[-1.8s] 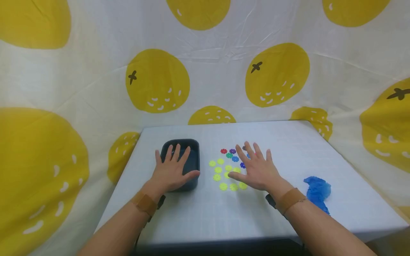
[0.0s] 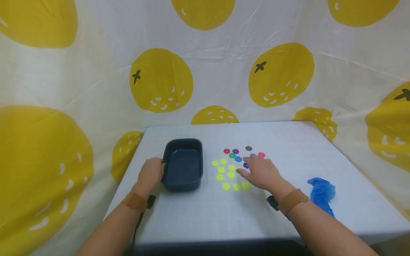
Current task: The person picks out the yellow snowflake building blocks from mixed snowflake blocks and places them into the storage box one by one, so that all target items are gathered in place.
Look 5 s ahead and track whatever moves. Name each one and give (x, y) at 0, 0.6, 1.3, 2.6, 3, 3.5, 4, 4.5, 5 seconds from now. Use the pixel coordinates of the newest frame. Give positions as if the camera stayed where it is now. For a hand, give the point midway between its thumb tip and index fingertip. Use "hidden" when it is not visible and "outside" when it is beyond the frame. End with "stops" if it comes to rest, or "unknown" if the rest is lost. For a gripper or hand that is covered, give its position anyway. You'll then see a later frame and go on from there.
right hand: (239, 168) (242, 176) (244, 182) (241, 188) (241, 187) (243, 188) (243, 188) (244, 186) (244, 181)

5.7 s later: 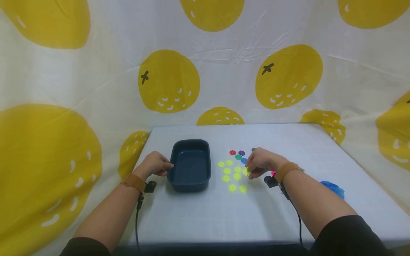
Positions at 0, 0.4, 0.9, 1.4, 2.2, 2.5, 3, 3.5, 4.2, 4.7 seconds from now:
yellow snowflake block: (247, 172) (239, 164) (224, 154) (208, 150) (182, 167) (183, 163) (184, 162) stops
right hand: (245, 171) (238, 163) (223, 153) (207, 149) (179, 164) (181, 158) (184, 156) (184, 155) (209, 148) (242, 170)

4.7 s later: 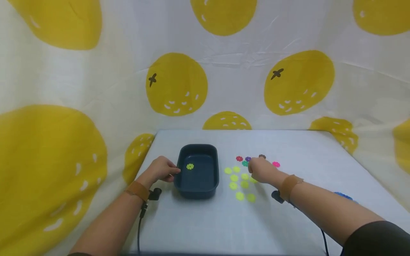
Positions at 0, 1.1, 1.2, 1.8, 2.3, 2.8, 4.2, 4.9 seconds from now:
left hand: (177, 174) (177, 174) (178, 174) (182, 171) (184, 168) stops
right hand: (249, 177) (252, 183) (252, 183) (252, 184) (254, 183) (255, 182) (249, 189) (249, 190)

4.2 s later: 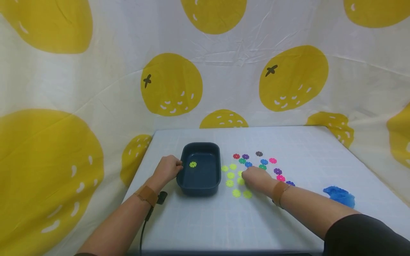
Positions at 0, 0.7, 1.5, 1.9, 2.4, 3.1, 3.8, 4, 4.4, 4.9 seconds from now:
yellow snowflake block: hidden hidden (249, 175) (251, 173) (256, 166) (248, 161) (230, 153) (225, 152) (208, 155) (194, 165)
right hand: (245, 186) (245, 187) (246, 177) (248, 173) (252, 166) (244, 161) (226, 153) (220, 152) (205, 153) (193, 164)

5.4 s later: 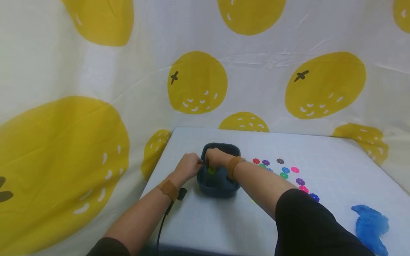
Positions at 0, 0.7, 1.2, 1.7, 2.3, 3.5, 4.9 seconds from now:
right hand: (208, 169) (206, 170) (205, 170) (205, 170) (215, 165) (261, 184) (261, 185)

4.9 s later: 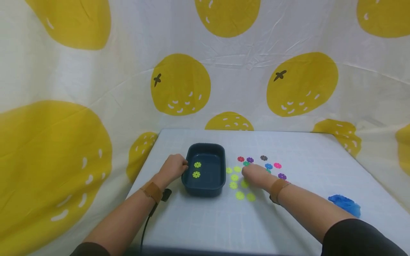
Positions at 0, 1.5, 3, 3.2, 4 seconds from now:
yellow snowflake block: hidden (245, 157) (199, 157) stops
right hand: (244, 182) (247, 155) (202, 155) (201, 158) (204, 157)

